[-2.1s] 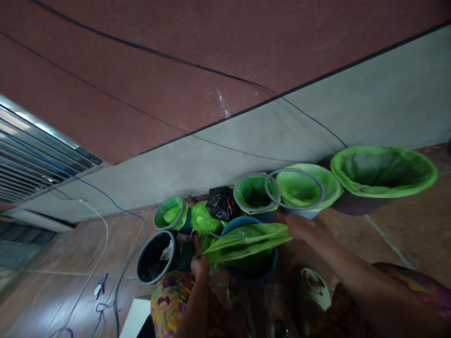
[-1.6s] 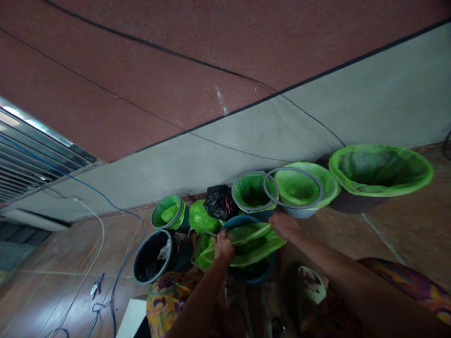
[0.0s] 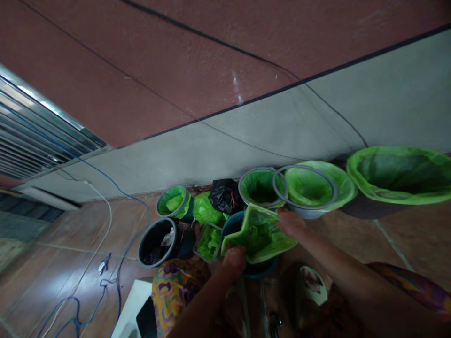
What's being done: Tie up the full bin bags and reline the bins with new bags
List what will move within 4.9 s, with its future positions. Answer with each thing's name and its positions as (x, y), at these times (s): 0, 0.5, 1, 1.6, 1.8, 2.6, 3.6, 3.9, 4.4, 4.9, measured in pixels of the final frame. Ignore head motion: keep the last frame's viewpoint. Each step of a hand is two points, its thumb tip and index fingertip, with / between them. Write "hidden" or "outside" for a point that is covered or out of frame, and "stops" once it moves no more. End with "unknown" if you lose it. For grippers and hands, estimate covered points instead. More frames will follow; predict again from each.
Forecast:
green bin bag with white drawstring: (259, 238) (255, 239) (258, 237) (251, 243) (253, 238) (245, 249) (246, 257) (248, 255) (250, 250) (248, 249)
left hand: (241, 257)/(246, 257) (258, 274)/(251, 254) (253, 261)/(257, 261) (245, 251)/(250, 250) (244, 251)/(250, 250) (240, 252)/(231, 229) (248, 236)/(249, 235) (247, 237)/(245, 226) (236, 226)/(242, 230) (240, 217)/(242, 223)
right hand: (280, 222)/(277, 218) (250, 205)/(245, 203) (249, 206)/(251, 210) (246, 227)/(249, 232) (252, 249)/(250, 248) (230, 225)/(237, 231) (220, 216)/(228, 221) (225, 211)/(230, 218) (253, 194)/(254, 199) (254, 205)/(254, 210)

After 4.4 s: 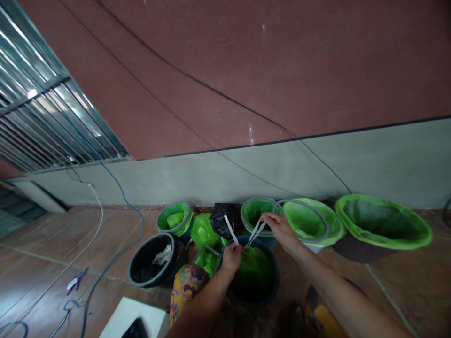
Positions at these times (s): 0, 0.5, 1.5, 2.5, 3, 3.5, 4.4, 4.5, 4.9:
left hand: (240, 247)/(245, 253) (245, 239)/(246, 244) (251, 254)/(247, 256) (246, 248)/(251, 248) (248, 248)/(254, 248) (250, 252)/(253, 244) (249, 245)/(249, 247) (248, 244)/(249, 246) (246, 241)/(249, 245)
right hand: (261, 216)/(260, 221) (260, 227)/(259, 233) (244, 242)/(244, 246) (255, 252)/(255, 257) (257, 255)/(257, 262) (252, 245)/(243, 243) (252, 243)/(249, 245) (252, 240)/(250, 243) (251, 232)/(250, 239)

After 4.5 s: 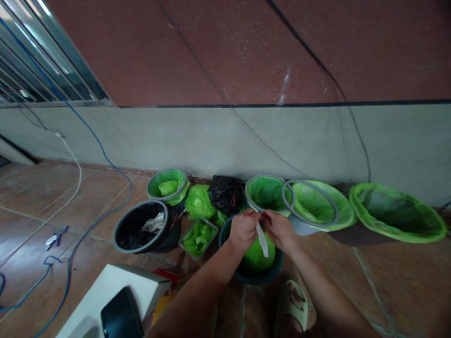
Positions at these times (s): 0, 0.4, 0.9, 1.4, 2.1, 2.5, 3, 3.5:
right hand: (264, 219)/(260, 222) (266, 211)/(262, 218) (263, 221)/(262, 216) (288, 213)/(288, 205) (264, 216)/(264, 227) (264, 217)/(264, 228) (258, 216)/(258, 223) (266, 223)/(256, 222)

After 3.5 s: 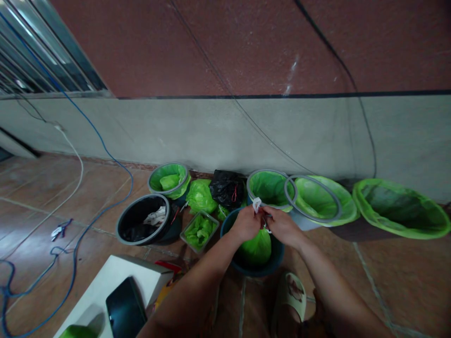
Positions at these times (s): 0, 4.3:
right hand: (268, 218)/(257, 217) (263, 226)/(256, 230)

